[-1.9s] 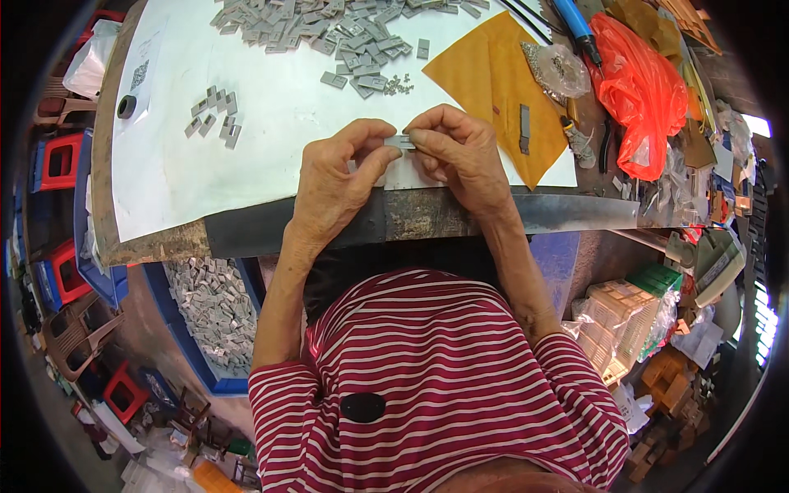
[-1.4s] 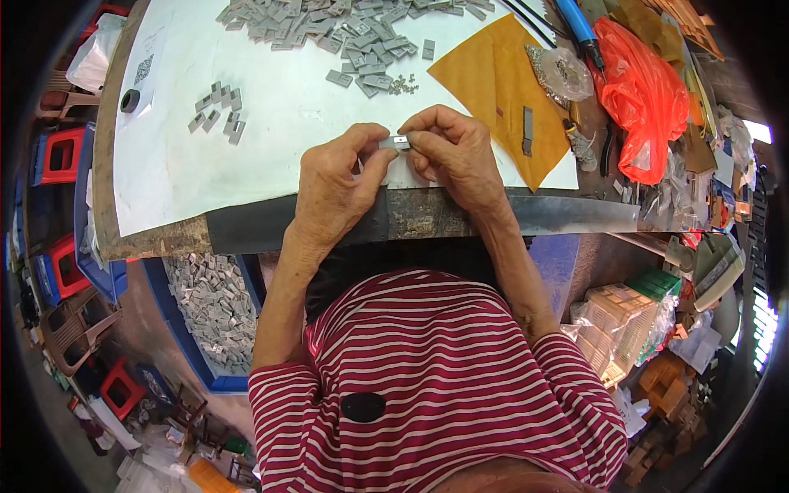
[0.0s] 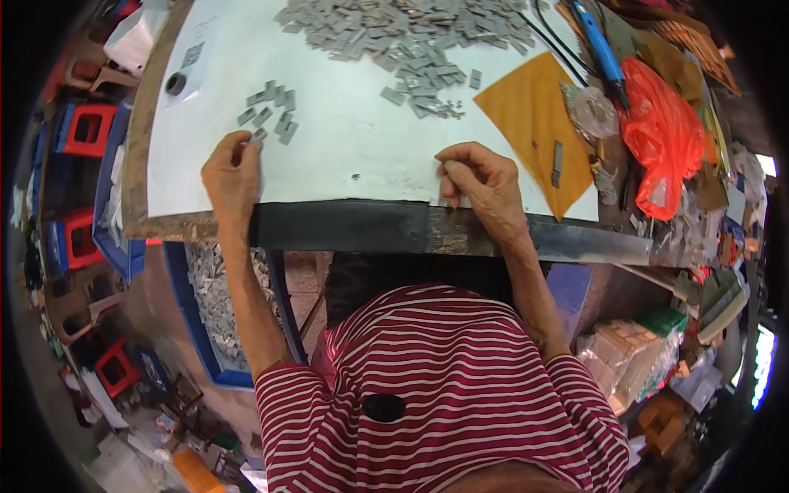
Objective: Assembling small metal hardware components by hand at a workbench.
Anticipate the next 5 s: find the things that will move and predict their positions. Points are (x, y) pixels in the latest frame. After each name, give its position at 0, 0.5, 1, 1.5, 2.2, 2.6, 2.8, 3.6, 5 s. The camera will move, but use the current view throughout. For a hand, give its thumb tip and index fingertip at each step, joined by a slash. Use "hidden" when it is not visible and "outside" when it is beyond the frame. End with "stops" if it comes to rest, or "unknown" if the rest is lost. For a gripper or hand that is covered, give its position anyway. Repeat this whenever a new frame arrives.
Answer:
small gray rectangular plate: (393, 96) (393, 96) (396, 97) (393, 107) (396, 134) (399, 131) (402, 129) (435, 151) (442, 164)
tiny metal clip: hidden hidden hidden hidden hidden hidden (542, 144) (511, 154) (453, 164)
left hand: (254, 143)/(248, 137) (256, 145)/(249, 134) (382, 106)/(385, 87) (380, 111)/(381, 102) (381, 137)/(379, 129) (381, 137)/(380, 130) (385, 136)/(385, 128) (422, 155)/(425, 143) (430, 164)/(437, 152)
right hand: (450, 166)/(439, 162) (511, 169)/(502, 164) (562, 174)/(555, 166) (545, 154)/(546, 150) (535, 152)/(540, 146) (542, 148)/(548, 144) (547, 153)/(552, 152) (519, 157)/(514, 165) (462, 165)/(460, 165)

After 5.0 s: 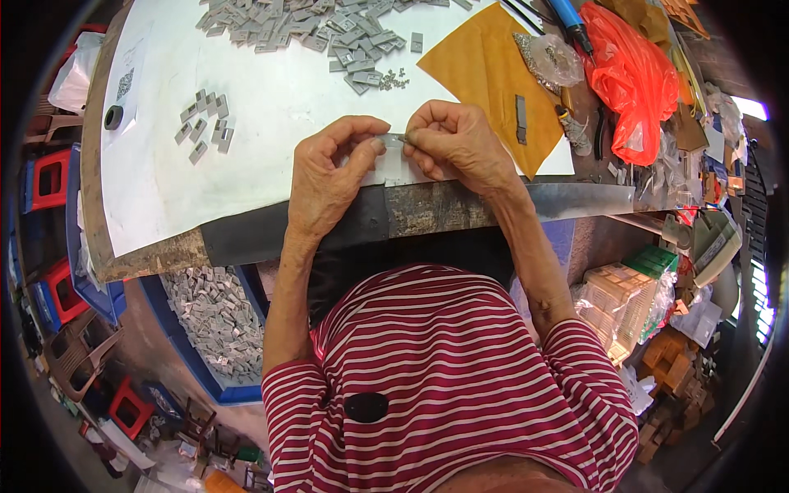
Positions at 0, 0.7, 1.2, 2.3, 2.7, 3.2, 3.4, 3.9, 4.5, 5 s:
small gray rectangular plate: (391, 141) (392, 147) (393, 150) (393, 143) (391, 141) (380, 143) (360, 138) (259, 167) (202, 166) (203, 168)
left hand: (378, 143)/(383, 129) (376, 143)/(386, 135) (377, 144)/(387, 136) (378, 143)/(385, 133) (384, 149)/(383, 132) (373, 153)/(367, 136) (350, 149)/(343, 133) (260, 175)/(251, 167) (204, 175)/(199, 169) (224, 166)/(214, 154)
right hand: (412, 138)/(411, 138) (409, 140)/(410, 134) (402, 142)/(401, 135) (404, 130)/(396, 133) (403, 128)/(396, 134) (409, 135)/(401, 132) (480, 120)/(479, 107) (482, 117)/(483, 113) (481, 117)/(484, 117) (476, 115)/(483, 113)

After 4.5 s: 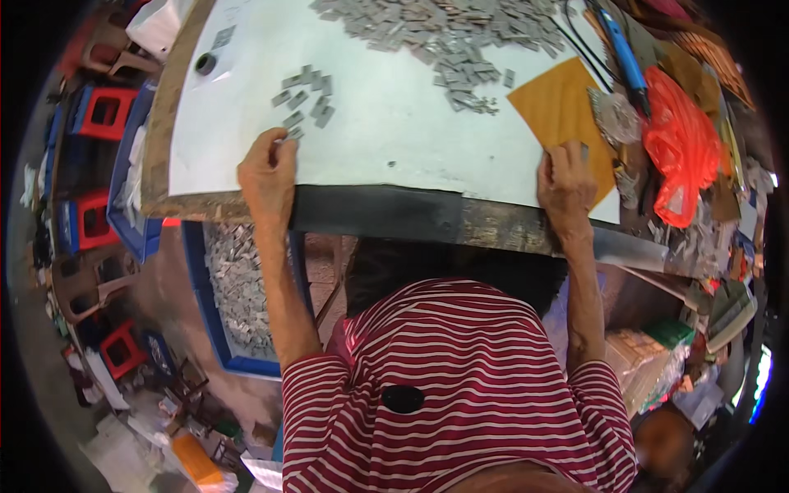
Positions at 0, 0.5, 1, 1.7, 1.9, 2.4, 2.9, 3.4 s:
small gray rectangular plate: hidden hidden hidden (436, 102) (434, 105) (450, 103) (450, 96) (454, 96)
left hand: (291, 143)/(286, 137) (318, 139)/(310, 126) (458, 97)/(462, 84) (445, 107)/(444, 97) (441, 108)/(439, 103) (445, 103)/(443, 100) (443, 98)/(444, 93) (448, 99)/(446, 93)

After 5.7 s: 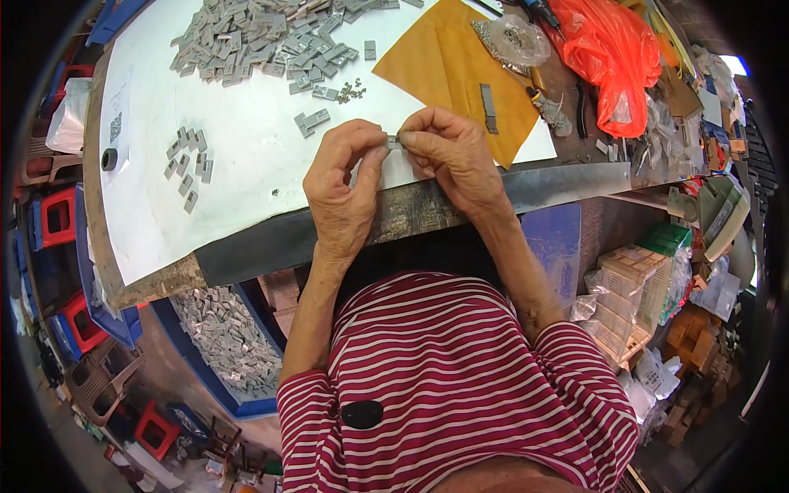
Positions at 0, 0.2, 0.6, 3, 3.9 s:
small gray rectangular plate: (391, 142) (390, 144) (387, 145) (209, 201) (203, 192)
left hand: (381, 152)/(383, 141) (383, 155)/(379, 141) (390, 157)/(383, 143) (222, 201)/(212, 195) (302, 135)/(298, 120)

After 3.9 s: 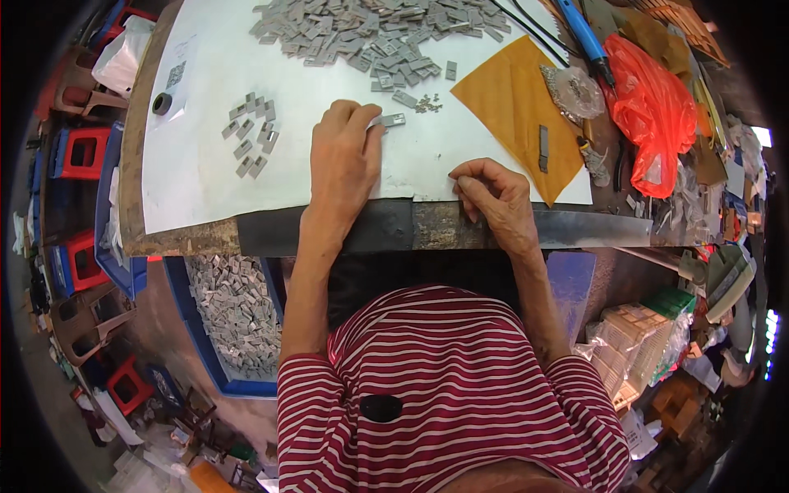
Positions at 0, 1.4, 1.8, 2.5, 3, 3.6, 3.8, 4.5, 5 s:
small gray rectangular plate: (393, 120) (418, 123) (418, 122) (423, 124) (424, 122) (444, 141) (450, 145) (456, 157) (451, 155)
tiny metal clip: hidden hidden hidden (544, 123) (553, 127) (528, 136) (489, 139) (463, 151) hidden
left hand: (377, 132)/(376, 117) (405, 134)/(409, 117) (405, 131)/(407, 116) (410, 134)/(411, 117) (413, 132)/(410, 114) (430, 150)/(433, 132) (440, 153)/(444, 136) (447, 159)/(451, 146) (448, 158)/(449, 143)
right hand: (462, 180)/(454, 178) (547, 133)/(548, 127) (546, 136)/(550, 132) (549, 128)/(550, 127) (556, 132)/(553, 133) (537, 137)/(529, 139) (499, 139)/(492, 138) (467, 153)/(466, 147) (463, 151)/(459, 144)

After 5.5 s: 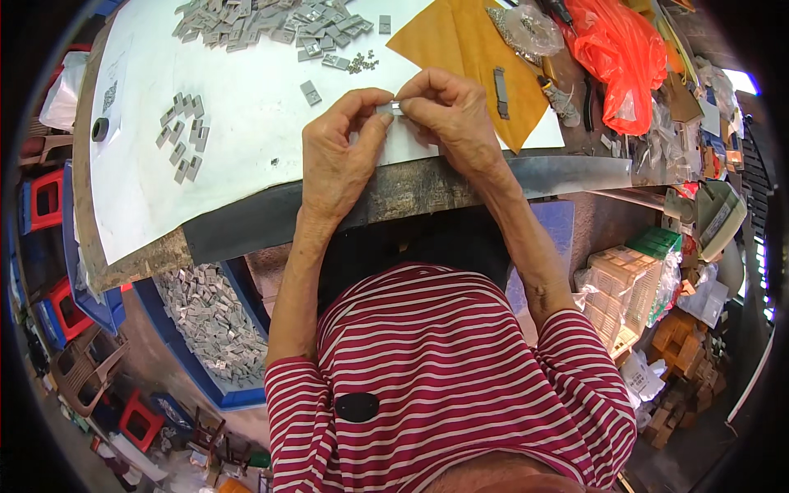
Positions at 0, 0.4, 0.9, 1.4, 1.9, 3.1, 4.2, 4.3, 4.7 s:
small gray rectangular plate: (391, 108) (373, 102) (211, 154) (200, 157) stops
left hand: (388, 117)/(388, 104) (373, 114)/(371, 95) (229, 156)/(222, 148) (210, 162)/(204, 157) (299, 106)/(287, 96) (304, 104)/(305, 82) (304, 105)/(304, 85) (303, 106)/(303, 86) (300, 108)/(303, 92)
right hand: (402, 106)/(401, 104) (395, 97)/(387, 97) (398, 104)/(385, 104) (391, 112)/(381, 112) (395, 116)/(384, 114) (507, 74)/(507, 67) (512, 65)/(514, 61) (514, 65)/(515, 62) (506, 69)/(502, 79)

